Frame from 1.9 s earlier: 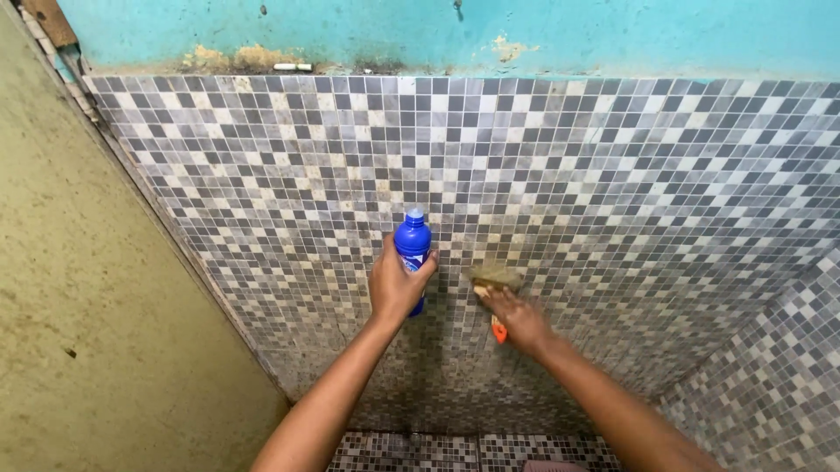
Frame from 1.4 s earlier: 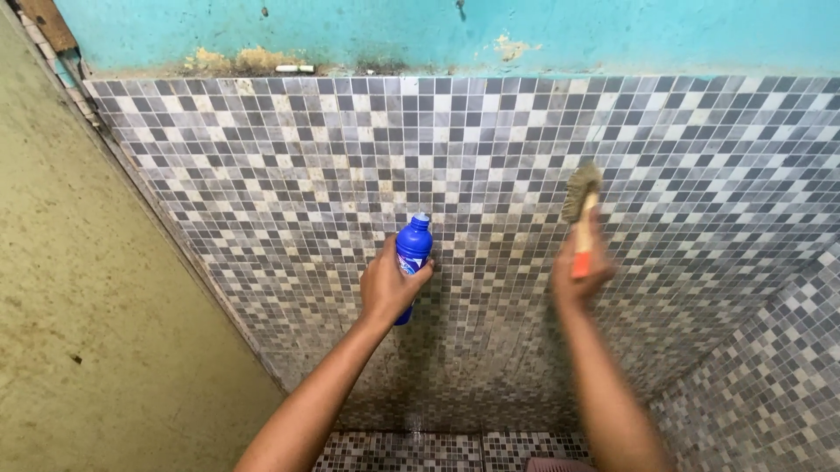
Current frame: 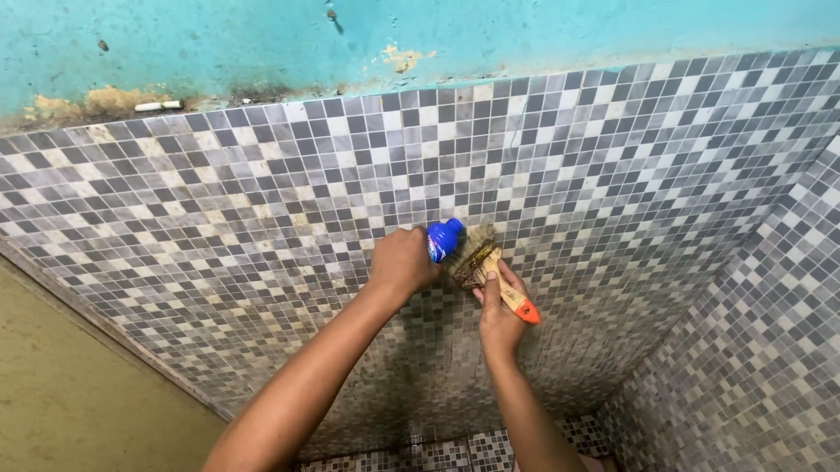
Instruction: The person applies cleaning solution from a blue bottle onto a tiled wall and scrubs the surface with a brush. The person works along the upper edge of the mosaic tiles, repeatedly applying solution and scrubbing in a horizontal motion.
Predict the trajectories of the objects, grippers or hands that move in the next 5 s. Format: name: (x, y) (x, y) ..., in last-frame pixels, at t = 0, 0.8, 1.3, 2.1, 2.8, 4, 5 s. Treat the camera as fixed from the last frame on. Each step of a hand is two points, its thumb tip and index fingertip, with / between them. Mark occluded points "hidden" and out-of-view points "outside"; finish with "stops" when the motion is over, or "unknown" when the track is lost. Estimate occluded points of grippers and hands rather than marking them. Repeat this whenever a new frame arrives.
blue plastic bottle: (430, 248) (414, 259) (414, 255) (334, 264) (359, 281) (347, 291) (399, 294)
wooden paintbrush with orange tip: (499, 277) (502, 275) (497, 278) (415, 261) (396, 274) (520, 284) (429, 278)
left hand: (439, 270)/(419, 246) (428, 265)/(424, 253) (427, 257)/(424, 245) (356, 263)/(326, 242) (383, 273)/(345, 263) (373, 285)/(338, 267) (425, 290)/(389, 271)
right hand: (490, 273)/(501, 260) (498, 269)/(506, 260) (496, 270)/(505, 262) (406, 279)/(400, 265) (394, 295)/(378, 280) (511, 291)/(516, 280) (421, 290)/(412, 278)

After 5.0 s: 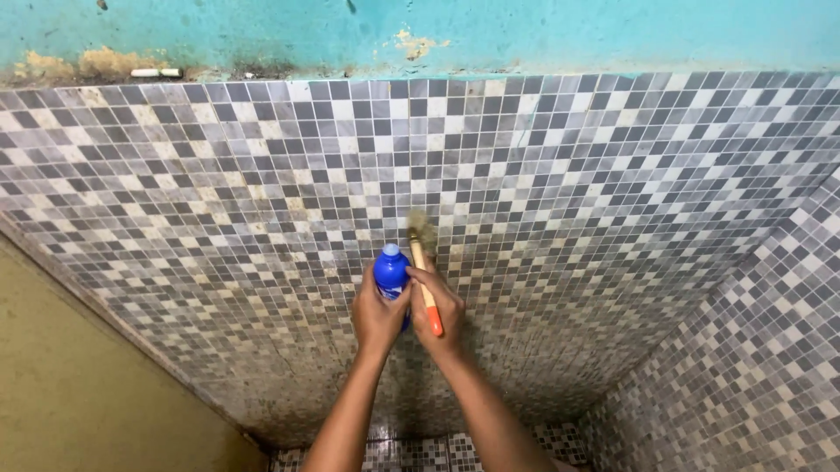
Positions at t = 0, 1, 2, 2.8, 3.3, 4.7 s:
blue plastic bottle: (391, 285) (381, 277) (380, 282) (350, 298) (340, 311) (377, 310)
wooden paintbrush with orange tip: (423, 270) (515, 258) (576, 261) (507, 254) (417, 266) (461, 171)
left hand: (418, 283)/(383, 261) (407, 273)/(374, 256) (404, 280)/(373, 263) (373, 291)/(340, 279) (367, 304)/(329, 293) (404, 308)/(369, 292)
right hand: (414, 282)/(405, 269) (500, 274)/(496, 264) (561, 271)/(567, 262) (497, 276)/(496, 263) (392, 286)/(398, 273) (460, 193)/(453, 183)

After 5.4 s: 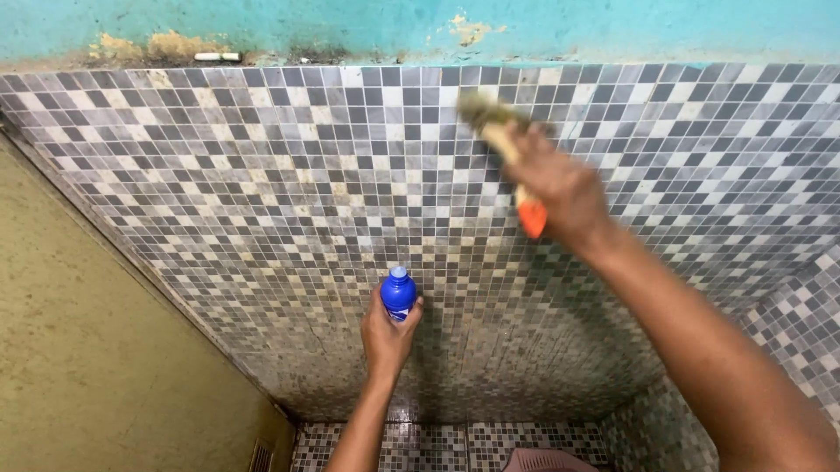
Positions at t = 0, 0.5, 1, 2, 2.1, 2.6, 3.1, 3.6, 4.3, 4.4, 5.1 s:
blue plastic bottle: (399, 303) (395, 312) (400, 310) (427, 297) (436, 295) (450, 301) (460, 304) (467, 279) (471, 286) (469, 285) (457, 280)
wooden paintbrush with orange tip: (511, 157) (479, 293) (475, 275) (494, 282) (518, 236) (501, 317) (557, 187) (547, 214) (527, 267) (565, 193) (561, 205)
left hand: (424, 303)/(393, 286) (417, 314)/(388, 292) (421, 314)/(392, 291) (449, 303)/(421, 278) (458, 301)/(428, 273) (474, 307)/(443, 279) (484, 310)/(453, 286) (491, 286)/(460, 260) (498, 289)/(462, 264) (496, 287)/(460, 263) (483, 285)/(449, 259)
right hand: (517, 166)/(503, 157) (469, 277)/(451, 269) (473, 281)/(471, 254) (496, 300)/(489, 293) (518, 246)/(514, 241) (505, 331)/(495, 323) (554, 201)/(551, 193) (553, 224)/(545, 209) (525, 281)/(522, 267) (560, 219)/(566, 209) (563, 226)/(558, 219)

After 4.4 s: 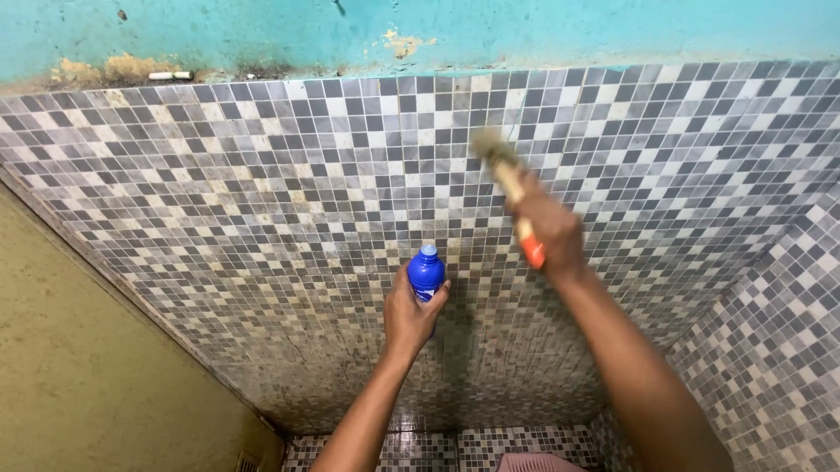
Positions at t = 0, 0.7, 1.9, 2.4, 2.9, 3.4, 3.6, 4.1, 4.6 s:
blue plastic bottle: (425, 285) (414, 280) (371, 287) (374, 293) (401, 280) (422, 261) (414, 256) (414, 261) (323, 272)
wooden paintbrush with orange tip: (513, 193) (511, 205) (408, 281) (574, 263) (497, 269) (505, 281) (499, 279) (502, 276) (373, 258)
left hand: (450, 285)/(418, 264) (438, 284)/(407, 261) (393, 291)/(368, 266) (395, 296)/(371, 272) (417, 292)/(396, 267) (444, 273)/(434, 242) (431, 252)/(430, 232) (439, 274)/(426, 240) (343, 273)/(318, 250)
right hand: (510, 218)/(515, 208) (513, 224)/(509, 218) (398, 289)/(396, 282) (560, 272)/(564, 263) (488, 287)/(490, 276) (495, 276)/(502, 270) (492, 271)/(498, 267) (497, 266)/(504, 263) (364, 265)/(357, 256)

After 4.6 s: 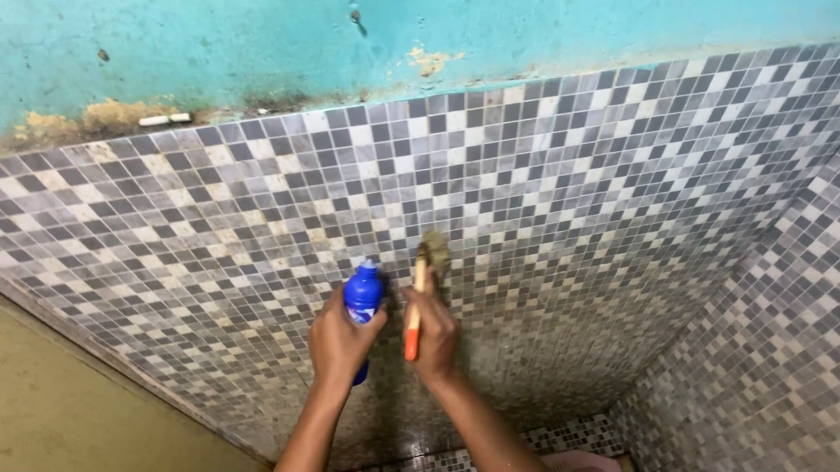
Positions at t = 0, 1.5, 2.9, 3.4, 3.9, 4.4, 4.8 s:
blue plastic bottle: (362, 313) (342, 342) (388, 343) (433, 307) (401, 305) (389, 311) (390, 312)
wooden paintbrush with orange tip: (420, 291) (393, 311) (496, 277) (594, 266) (462, 290) (497, 278) (531, 275)
left hand: (386, 312)/(351, 290) (364, 337)/(339, 316) (413, 336)/(383, 317) (460, 299)/(422, 282) (428, 292)/(391, 281) (415, 303)/(378, 289) (415, 303)/(380, 290)
right hand: (411, 301)/(402, 292) (374, 323)/(379, 326) (492, 276)/(485, 271) (580, 277)/(589, 264) (456, 306)/(447, 298) (482, 287)/(482, 280) (521, 303)/(522, 282)

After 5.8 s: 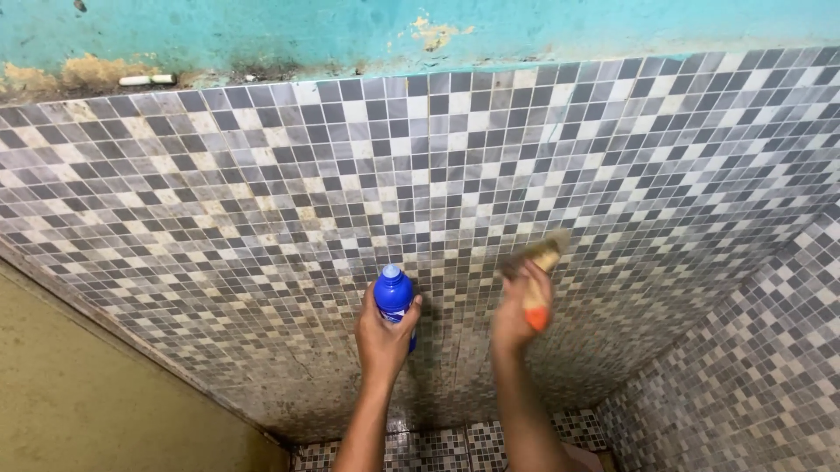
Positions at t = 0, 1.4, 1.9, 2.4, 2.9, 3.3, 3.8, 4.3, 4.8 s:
blue plastic bottle: (394, 305) (377, 316) (381, 305) (380, 294) (371, 304) (365, 308) (380, 304) (413, 301) (466, 296)
wooden paintbrush with orange tip: (537, 277) (465, 258) (459, 303) (426, 220) (439, 254) (486, 294) (436, 256) (534, 266) (633, 285)
left hand: (424, 302)/(388, 283) (402, 312)/(376, 292) (406, 305)/(378, 284) (405, 294)/(376, 269) (395, 301)/(366, 279) (391, 306)/(361, 284) (404, 301)/(382, 280) (438, 301)/(415, 279) (492, 299)/(464, 270)
right hand: (521, 273)/(530, 261) (450, 259)/(454, 249) (442, 309)/(443, 304) (410, 230)/(405, 218) (419, 264)/(420, 248) (467, 311)/(469, 292) (422, 267)/(415, 256) (514, 276)/(522, 269) (619, 290)/(619, 278)

